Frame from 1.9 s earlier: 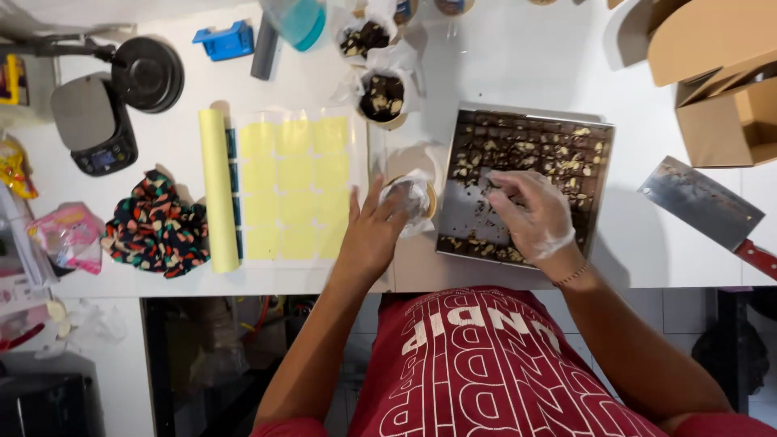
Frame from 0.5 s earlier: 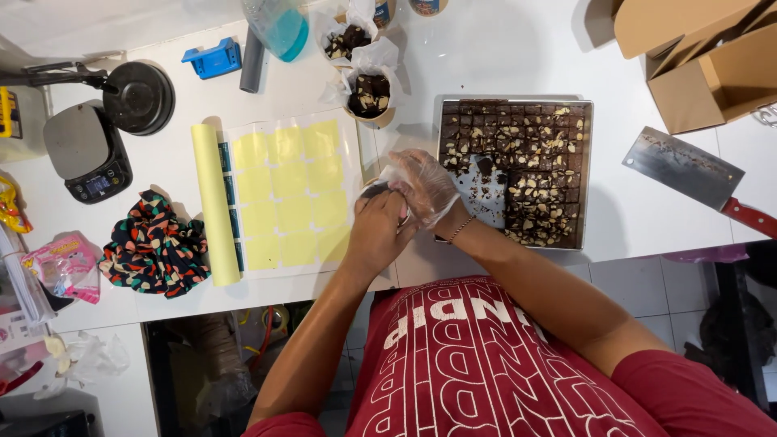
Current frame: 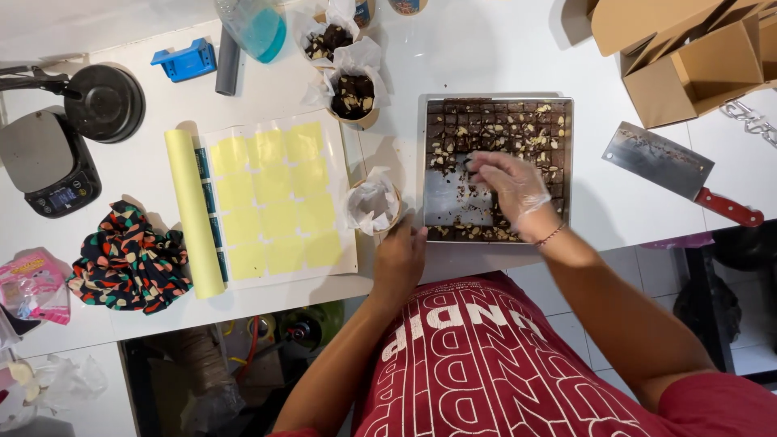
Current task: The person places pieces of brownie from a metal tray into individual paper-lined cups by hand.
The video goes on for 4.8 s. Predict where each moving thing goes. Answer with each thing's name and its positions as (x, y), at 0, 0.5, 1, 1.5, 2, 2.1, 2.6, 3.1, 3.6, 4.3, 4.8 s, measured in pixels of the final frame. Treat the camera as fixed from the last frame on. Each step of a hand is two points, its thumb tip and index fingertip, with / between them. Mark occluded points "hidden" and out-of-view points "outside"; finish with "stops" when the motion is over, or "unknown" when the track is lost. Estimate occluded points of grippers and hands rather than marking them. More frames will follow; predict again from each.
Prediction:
left hand: (424, 231)/(418, 232) (455, 251)/(448, 256) (456, 252)/(449, 257) (457, 253)/(448, 256) (455, 242)/(450, 246) (455, 242)/(449, 246) (454, 240)/(449, 245) (453, 239)/(447, 245) (452, 235)/(448, 245) (450, 231)/(445, 241) (445, 231)/(442, 233)
right hand: (479, 166)/(473, 164) (454, 166)/(461, 180) (453, 167)/(457, 173) (471, 212)/(475, 195) (479, 154)/(464, 178) (479, 155)/(465, 176) (487, 161)/(467, 170) (490, 150)/(465, 168) (480, 143)/(450, 155) (494, 163)/(484, 163) (459, 182)/(448, 160)

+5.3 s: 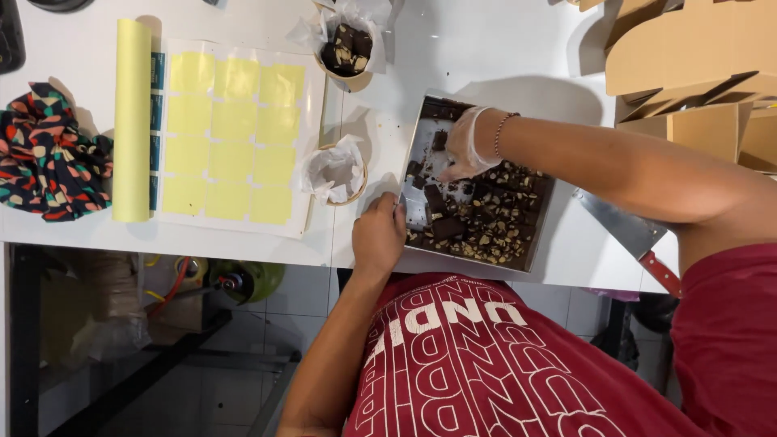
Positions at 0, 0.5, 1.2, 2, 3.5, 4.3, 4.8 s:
square metal brownie tray: (478, 185) (482, 188) (487, 188) (489, 177) (493, 172) (499, 166) (499, 166)
paper-lined cup: (335, 172) (335, 172) (335, 172) (335, 172) (335, 172) (335, 172) (362, 177)
handful of brownie pieces: hidden hidden hidden hidden hidden (523, 194) (510, 205)
left hand: (400, 210)/(396, 207) (401, 205)/(396, 204) (412, 225)/(410, 227) (415, 211)/(411, 211) (420, 207)/(415, 209) (369, 206)/(317, 197) (351, 189)/(347, 199)
right hand: (441, 186)/(473, 163) (454, 206)/(456, 174) (458, 149)/(485, 150) (489, 175)/(507, 158) (464, 217)/(502, 158) (524, 190)/(514, 188) (516, 180)/(498, 185)

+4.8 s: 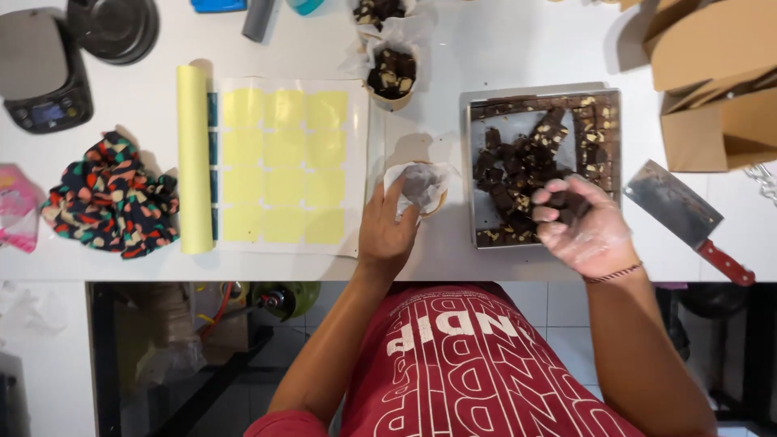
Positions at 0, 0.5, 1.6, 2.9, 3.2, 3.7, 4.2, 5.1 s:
paper-lined cup: (416, 191) (423, 190) (434, 183) (439, 182) (439, 181) (429, 181) (443, 188) (442, 192)
handful of brownie pieces: (563, 204) (428, 188) (438, 188) hidden hidden hidden hidden hidden
handful of brownie pieces: hidden hidden hidden (538, 203) (557, 188) (428, 181) (445, 186) hidden
left hand: (411, 204)/(407, 214) (434, 216)/(424, 208) (432, 212)/(428, 206) (435, 211)/(427, 206) (436, 211)/(430, 206) (438, 209)/(429, 205) (458, 215)/(418, 173) (450, 215)/(419, 161)
right hand: (572, 180)/(555, 186) (426, 184)/(426, 176) (544, 186)/(545, 181) (548, 222)/(531, 193) (556, 206)/(543, 184) (427, 198)/(428, 167) (544, 193)/(543, 177) (526, 199)/(531, 179)

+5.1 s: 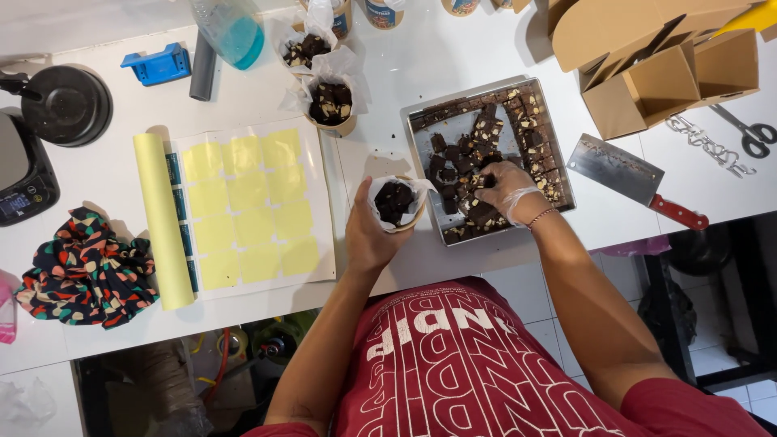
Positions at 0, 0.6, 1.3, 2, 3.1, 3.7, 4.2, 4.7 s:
paper-lined cup: (396, 203) (397, 204) (393, 192) (355, 135) stops
paper-lined cup: (384, 11) (384, 11) (384, 11) (384, 11) (384, 212) (397, 217) stops
almond-topped brownie piece: (486, 182) (493, 174) (390, 192) hidden hidden hidden hidden hidden
handful of brownie pieces: hidden hidden hidden hidden (475, 206) (504, 185) (483, 196) (472, 192)
left hand: (409, 222)/(367, 178) (413, 224)/(370, 178) (408, 212)/(361, 170) (417, 152)/(379, 138) (394, 232)/(400, 230) (404, 259)/(399, 229) (389, 263)/(384, 233) (378, 244)/(387, 234)
right hand: (480, 195)/(481, 176) (489, 180)/(490, 170) (481, 196)/(482, 184) (485, 192)/(483, 197) (488, 217)/(474, 200) (510, 189)/(496, 167) (480, 205)/(475, 188) (476, 213)/(467, 195)

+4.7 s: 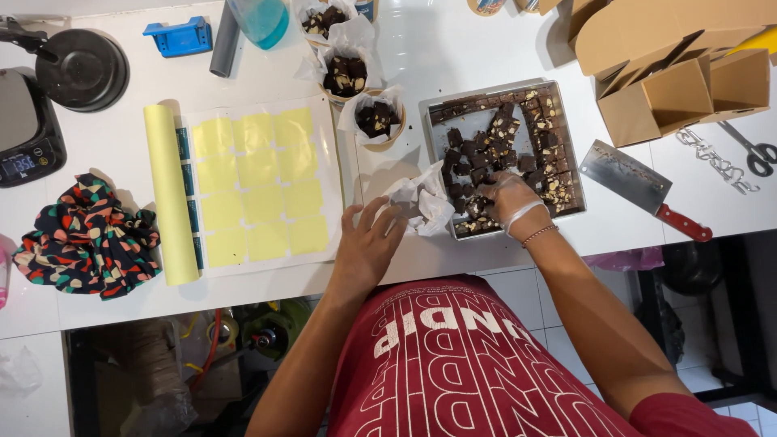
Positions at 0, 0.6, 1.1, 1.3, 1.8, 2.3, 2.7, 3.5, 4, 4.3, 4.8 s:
paper-lined cup: (416, 206) (412, 203) (413, 202) (414, 200) (419, 200) (419, 199) (419, 199) (417, 199) (430, 191) (420, 195) (419, 192)
handful of brownie pieces: (486, 189) (407, 207) (400, 205) (400, 201) (411, 198) (411, 198) (411, 198) (411, 198) (411, 198) (411, 198) hidden
handful of brownie pieces: hidden hidden hidden hidden (531, 165) (504, 164) (531, 172) (501, 160) (497, 150) (519, 169) (419, 188)
left hand: (393, 231)/(404, 221) (401, 228)/(403, 228) (401, 225)/(401, 230) (402, 226)/(403, 230) (402, 223)/(404, 226) (400, 223)/(404, 224) (398, 219)/(404, 224) (383, 223)/(411, 219) (400, 207)/(419, 215) (401, 220)/(410, 218) (411, 214)/(410, 214)
right hand: (488, 210)/(479, 192) (402, 222)/(397, 198) (412, 204)/(407, 209) (408, 208)/(411, 210) (522, 180)/(524, 151) (514, 177)/(512, 171) (523, 181)/(520, 173) (499, 190)/(489, 168) (490, 187)/(482, 169) (497, 181)/(507, 160) (415, 206)/(403, 197)

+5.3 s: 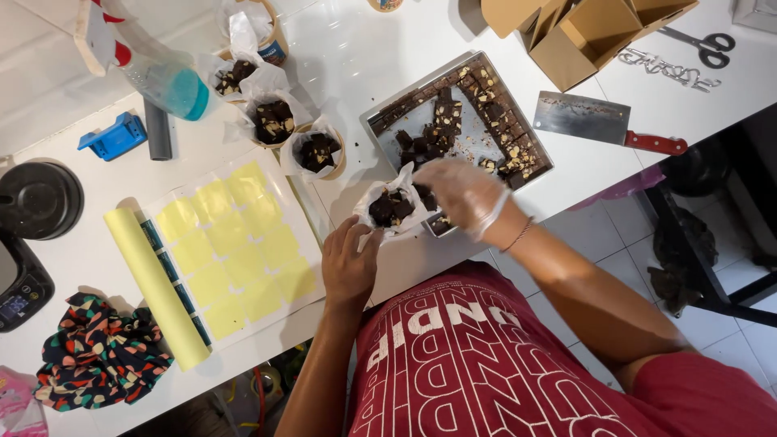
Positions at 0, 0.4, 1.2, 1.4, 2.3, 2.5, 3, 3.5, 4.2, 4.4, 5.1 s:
paper-lined cup: (391, 208) (391, 208) (389, 208) (389, 208) (390, 207) (384, 209) (390, 205) (358, 185) (351, 180) stops
paper-lined cup: (255, 30) (255, 30) (255, 30) (255, 30) (255, 30) (255, 30) (255, 30) (255, 30) (252, 24) (292, 7) (383, 248)
handful of brownie pieces: hidden hidden (424, 170) (427, 171) (443, 172) (382, 211) (385, 208) hidden hidden hidden hidden
left hand: (379, 235)/(380, 236) (377, 236)/(380, 236) (374, 236)/(381, 233) (374, 235)/(379, 234) (377, 237)/(380, 235) (376, 234)/(379, 234) (392, 240)/(370, 212) (383, 206)/(332, 175) (276, 58)/(277, 35) (303, 76)/(311, 39) (401, 277)/(371, 263)
right hand: (434, 195)/(419, 177) (478, 188)/(473, 169) (430, 177)/(426, 164) (431, 178)/(432, 169) (442, 176)/(433, 158) (389, 214)/(374, 204) (394, 221)/(378, 177) (524, 134)/(504, 123) (596, 119)/(577, 105) (597, 124)/(580, 109) (424, 220)/(424, 222)

